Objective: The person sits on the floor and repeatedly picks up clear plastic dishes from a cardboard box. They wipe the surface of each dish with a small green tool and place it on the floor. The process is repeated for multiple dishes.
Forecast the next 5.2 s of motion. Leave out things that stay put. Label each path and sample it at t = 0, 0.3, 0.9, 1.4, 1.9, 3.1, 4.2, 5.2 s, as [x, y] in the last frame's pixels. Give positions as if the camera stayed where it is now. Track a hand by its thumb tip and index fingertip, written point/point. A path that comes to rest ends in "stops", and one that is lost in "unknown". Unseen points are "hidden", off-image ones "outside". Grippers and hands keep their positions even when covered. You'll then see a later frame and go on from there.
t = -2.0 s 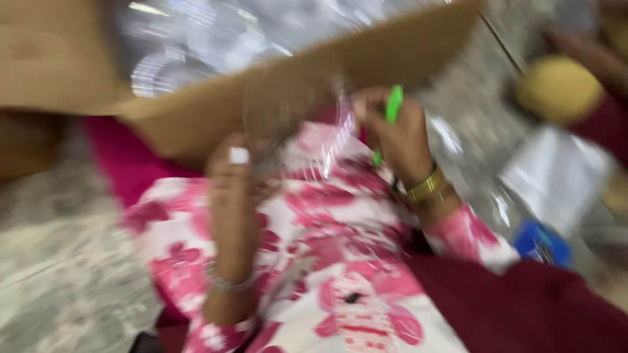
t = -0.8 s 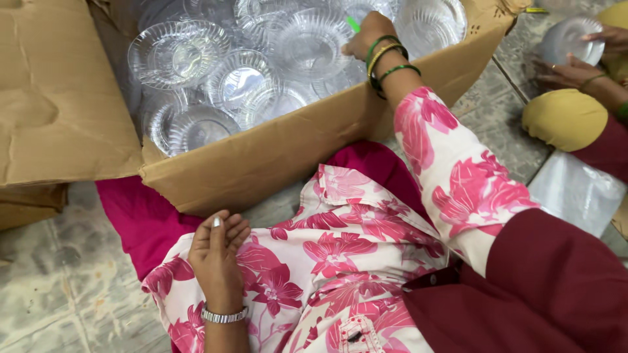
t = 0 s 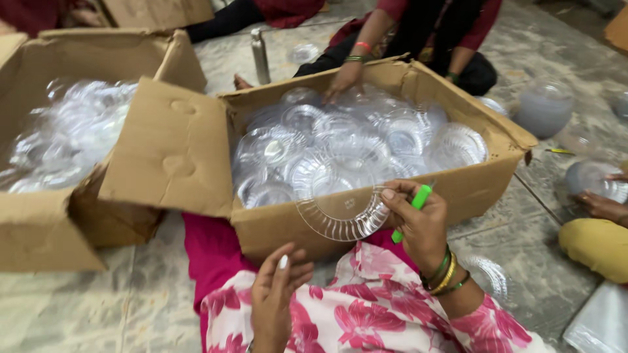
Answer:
small green tool: [419, 200] [410, 234] [422, 238] [334, 164] [336, 152] [400, 236] [460, 188] [404, 174]
clear plastic dish: [342, 192] [330, 231] [98, 125] hidden hidden hidden hidden hidden
clear plastic dish: hidden hidden hidden [313, 171] [316, 174] [291, 235] [476, 281] [476, 281]
clear plastic dish: hidden hidden hidden hidden hidden [362, 156] [362, 156] [324, 171]
left hand: [282, 265]/[288, 250] [297, 266]/[294, 235] [107, 141]/[122, 153] [254, 238]/[262, 230] [277, 269]/[283, 261] [268, 263]/[269, 233] [267, 281]/[275, 266] [258, 285]/[261, 261]
right hand: [389, 194]/[388, 186] [379, 227]/[377, 217] [397, 232]/[389, 221] [330, 178]/[336, 170] [326, 175]/[337, 156] [370, 229]/[361, 221] [446, 190]/[454, 187] [374, 175]/[375, 167]

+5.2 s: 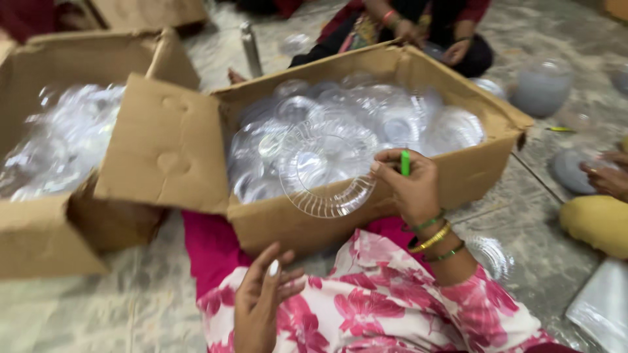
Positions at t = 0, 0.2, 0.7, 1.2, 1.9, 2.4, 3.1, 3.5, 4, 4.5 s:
small green tool: [405, 164] [397, 190] [382, 222] [373, 219] hidden hidden [525, 252] [400, 122] [400, 114] [405, 168]
clear plastic dish: [329, 165] [317, 199] [299, 231] [316, 275] outside [278, 281] [474, 252] stops
clear plastic dish: hidden hidden hidden hidden hidden [351, 148] [351, 148] [351, 148] [364, 136] [344, 192]
left hand: [273, 275]/[274, 253] [282, 270]/[278, 241] [272, 264]/[262, 233] [266, 270]/[279, 257] [310, 287]/[327, 298] [237, 265]/[258, 264] [267, 268]/[276, 260] [280, 269]/[286, 261] [264, 282]/[269, 272] [287, 260]/[298, 245]
right hand: [377, 166]/[378, 158] [367, 195]/[367, 186] [352, 229]/[351, 220] [375, 221]/[358, 229] [356, 267]/[357, 278] [375, 275]/[363, 282] [513, 249]/[520, 248] [401, 132]/[409, 130] [391, 121]/[397, 120] [381, 166]/[381, 164]

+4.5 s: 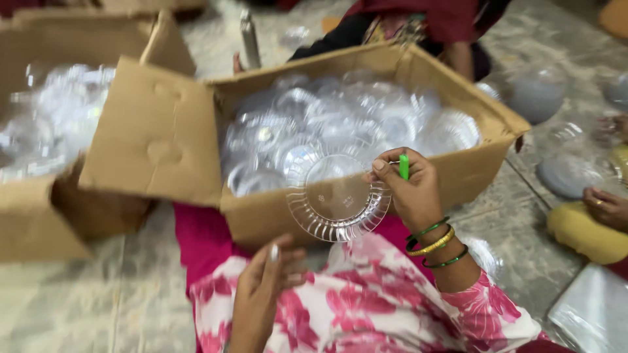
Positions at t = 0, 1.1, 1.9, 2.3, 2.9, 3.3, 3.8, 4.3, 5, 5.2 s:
small green tool: [403, 167] [502, 214] [382, 132] [415, 113] [384, 199] [429, 182] [412, 197] [387, 253] [531, 265] [503, 168]
clear plastic dish: [339, 189] [437, 213] hidden hidden [473, 261] [473, 261] [473, 261] [473, 261] hidden hidden
clear plastic dish: hidden hidden hidden [364, 107] [309, 214] [279, 218] [288, 217] [298, 253] [479, 267] [472, 258]
clear plastic dish: hidden hidden hidden [366, 111] [314, 210] [367, 165] [348, 185] [543, 341] stops
left hand: [275, 258]/[287, 243] [255, 280]/[264, 256] [215, 288]/[226, 272] [244, 281]/[252, 265] [276, 254]/[282, 232] [251, 258]/[254, 239] [256, 257]/[261, 240] [273, 275]/[275, 271] [253, 270]/[260, 260] [245, 268]/[253, 258]
right hand: [379, 163]/[379, 161] [480, 211]/[483, 210] [378, 140]/[397, 136] [393, 117]/[400, 117] [354, 201]/[355, 193] [402, 169]/[404, 163] [387, 183]/[383, 165] [362, 249]/[356, 229] [511, 259]/[528, 260] [492, 172]/[495, 166]

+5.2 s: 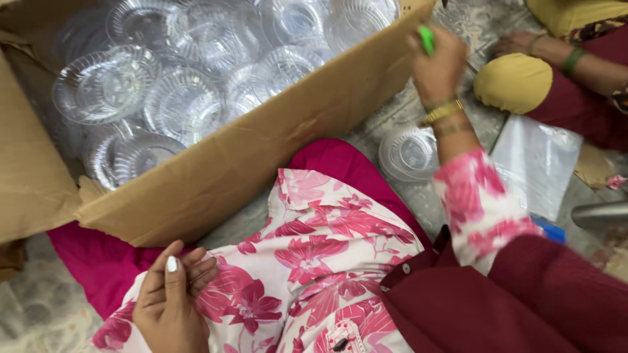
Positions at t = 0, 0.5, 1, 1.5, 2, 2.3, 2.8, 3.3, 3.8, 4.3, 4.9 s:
small green tool: [427, 39] outside [310, 81] [343, 92] [332, 120] [358, 112] [458, 139] [413, 122] [412, 178] [453, 152] [260, 209]
clear plastic dish: hidden hidden [236, 148] [196, 202] [201, 200] [210, 199] [244, 220] [216, 276] [178, 284] [227, 268] [273, 292]
clear plastic dish: hidden hidden [144, 200] [176, 151] [175, 197] [252, 144] [379, 184] [441, 204] [478, 216] stops
left hand: [171, 264]/[178, 247] [187, 253]/[192, 242] [200, 246]/[203, 220] [186, 256]/[181, 230] [189, 258]/[184, 231] [190, 258]/[187, 229] [179, 252]/[205, 234] [143, 297]/[165, 277] [105, 302]/[138, 299] [170, 282]/[170, 253] [208, 251]/[231, 267]
right hand: [416, 48]/[418, 39] outside [272, 88]/[268, 75] [307, 80]/[309, 68] [300, 111]/[297, 97] [337, 104]/[334, 95] [443, 135]/[450, 138] [407, 133]/[419, 136] [399, 192]/[415, 155] [434, 151]/[445, 159] [265, 194]/[270, 217]

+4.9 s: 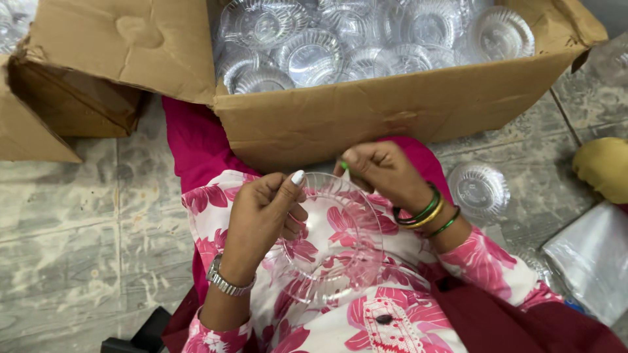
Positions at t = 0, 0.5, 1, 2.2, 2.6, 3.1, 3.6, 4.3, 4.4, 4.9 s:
small green tool: [344, 166] [340, 193] [350, 195] [368, 222] [345, 184] hidden hidden [492, 163] [522, 187] [455, 47]
clear plastic dish: [327, 235] [325, 251] [325, 252] [263, 204] [308, 226] [288, 193] [297, 217] [434, 137] [481, 171] [482, 193]
left hand: [295, 176]/[302, 199] [306, 186]/[307, 211] [315, 186]/[313, 206] [237, 149]/[249, 167] [285, 165]/[288, 186] [254, 151]/[262, 171] [268, 159]/[274, 175] [247, 165]/[251, 146] [234, 162]/[239, 148] [239, 162]/[248, 155]
right hand: [356, 154]/[346, 177] [341, 179]/[357, 202] [353, 185]/[350, 202] [368, 202]/[362, 218] [351, 174]/[341, 194] [344, 183]/[338, 199] [345, 180]/[341, 199] [474, 165]/[472, 159] [509, 182]/[509, 185] [453, 59]/[453, 51]

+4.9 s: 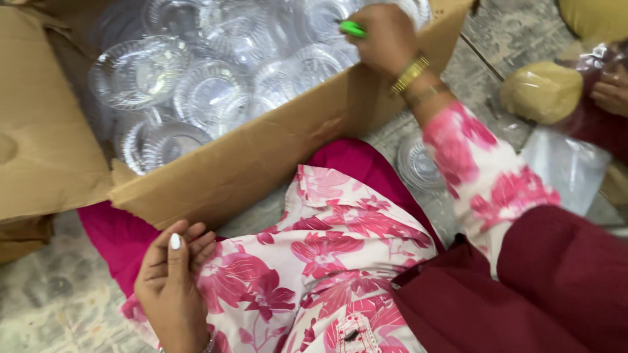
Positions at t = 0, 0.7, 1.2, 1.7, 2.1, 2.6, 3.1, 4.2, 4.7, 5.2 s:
small green tool: [352, 28] [392, 3] [340, 129] [355, 147] [469, 124] [343, 34] [321, 11] [315, 155] [319, 165] [318, 214]
clear plastic dish: hidden [262, 47] [235, 206] [259, 201] [422, 137] [427, 171] stops
clear plastic dish: hidden hidden hidden hidden hidden hidden [306, 50] [230, 204] [260, 216] [272, 264]
left hand: [174, 240]/[182, 225] [199, 232]/[205, 214] [210, 241]/[213, 205] [223, 257]/[219, 220] [198, 272]/[198, 231] [241, 246]/[239, 223] [235, 219]/[234, 204] [192, 251]/[188, 222] [219, 230]/[211, 208] [240, 234]/[254, 234]
right hand: [355, 42]/[353, 34] [339, 3]/outside [294, 133]/[289, 127] [315, 152]/[306, 147] [449, 127]/[452, 126] [346, 39]/[357, 43] [313, 21]/[311, 11] [281, 164]/[275, 151] [291, 177]/[292, 172] [297, 227]/[288, 219]

